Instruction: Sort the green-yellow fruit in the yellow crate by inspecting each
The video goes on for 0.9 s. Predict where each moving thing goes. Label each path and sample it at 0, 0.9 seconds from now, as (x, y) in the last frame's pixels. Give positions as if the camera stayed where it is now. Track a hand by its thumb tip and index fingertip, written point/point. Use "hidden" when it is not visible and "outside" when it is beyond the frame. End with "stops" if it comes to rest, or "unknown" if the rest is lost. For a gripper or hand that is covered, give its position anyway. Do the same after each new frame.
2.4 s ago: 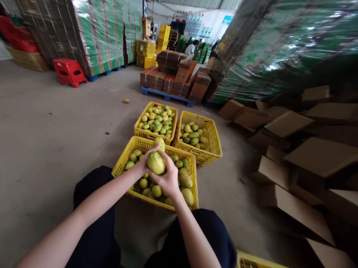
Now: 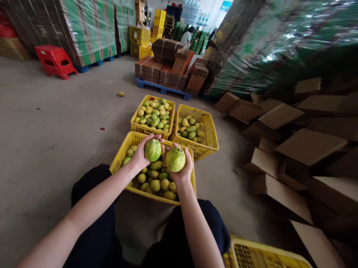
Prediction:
left hand: (154, 134)/(157, 137) (159, 141)/(163, 136)

